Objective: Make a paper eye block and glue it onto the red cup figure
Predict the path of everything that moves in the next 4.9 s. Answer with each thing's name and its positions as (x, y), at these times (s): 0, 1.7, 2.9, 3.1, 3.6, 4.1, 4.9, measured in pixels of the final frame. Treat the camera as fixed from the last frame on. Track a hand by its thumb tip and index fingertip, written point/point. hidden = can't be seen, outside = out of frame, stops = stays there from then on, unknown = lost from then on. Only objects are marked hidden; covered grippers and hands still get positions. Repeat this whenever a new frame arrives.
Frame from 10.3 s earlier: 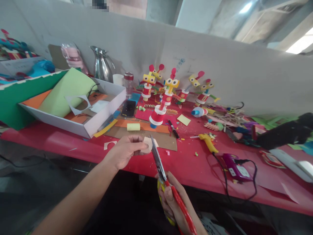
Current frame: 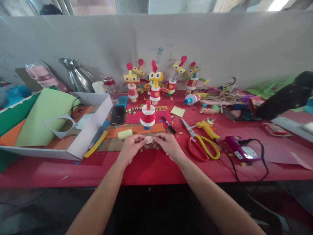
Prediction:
red and yellow scissors: (197, 138) (178, 179) (160, 185) (159, 187) (162, 191) (164, 195) (154, 193)
white paper circle: (149, 139) (140, 147) (140, 156) (139, 158) (138, 160) (136, 163) (133, 156)
left hand: (149, 140)/(148, 140) (142, 146)/(140, 146) (144, 154)/(142, 158) (144, 155)/(141, 159) (142, 158)/(136, 164) (139, 162)/(135, 167) (135, 156)/(134, 156)
right hand: (153, 136)/(152, 140) (190, 203)/(175, 172) (164, 200)/(155, 180) (164, 203)/(157, 181) (168, 206)/(161, 184) (172, 214)/(162, 187) (160, 209)/(152, 186)

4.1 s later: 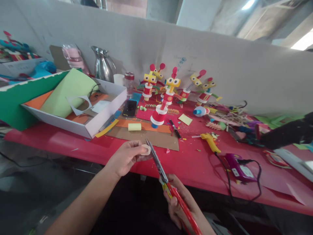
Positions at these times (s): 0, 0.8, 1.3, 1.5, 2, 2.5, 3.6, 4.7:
red and yellow scissors: (166, 181) (156, 178) (156, 178) (156, 178) (179, 167) (191, 162) (198, 146) (195, 145)
white paper circle: (146, 149) (144, 144) (144, 144) (144, 143) (148, 138) (149, 139) (149, 138) (152, 136)
left hand: (150, 149)/(144, 153) (146, 143)/(144, 144) (147, 144)/(145, 144) (148, 143)/(146, 143) (152, 140)/(151, 139) (145, 151)/(146, 142) (147, 138)/(148, 137) (152, 136)/(154, 134)
right hand: (172, 195)/(162, 177) (161, 191)/(153, 174) (156, 189)/(150, 174) (156, 187)/(150, 175) (177, 175)/(180, 165) (192, 166)/(195, 161) (178, 141)/(176, 136) (162, 137)/(162, 137)

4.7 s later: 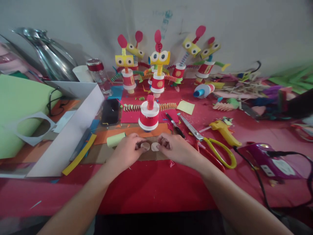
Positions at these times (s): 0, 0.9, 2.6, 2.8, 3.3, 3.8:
left hand: (145, 148)/(148, 142) (108, 120)/(113, 119) (118, 120)/(121, 120) (97, 113)/(100, 109) (109, 129)/(117, 128) (140, 149)/(144, 150)
right hand: (159, 146)/(158, 146) (168, 142)/(167, 148) (161, 149)/(157, 161) (155, 165)/(159, 174) (156, 160)/(159, 167) (156, 150)/(156, 144)

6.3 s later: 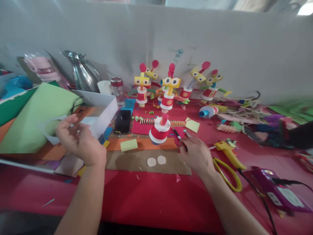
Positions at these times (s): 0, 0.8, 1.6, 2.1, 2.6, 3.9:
gray marker pen: hidden hidden (162, 162) (182, 170) (264, 195) (180, 157)
left hand: (98, 122)/(111, 124) (94, 154)/(94, 154) (149, 168)/(153, 163) (161, 180)/(167, 180) (133, 197)/(150, 188) (156, 173)/(161, 164)
right hand: (184, 144)/(180, 144) (174, 158)/(169, 156) (161, 177)/(154, 162) (170, 176)/(169, 178) (219, 174)/(211, 172) (167, 156)/(167, 158)

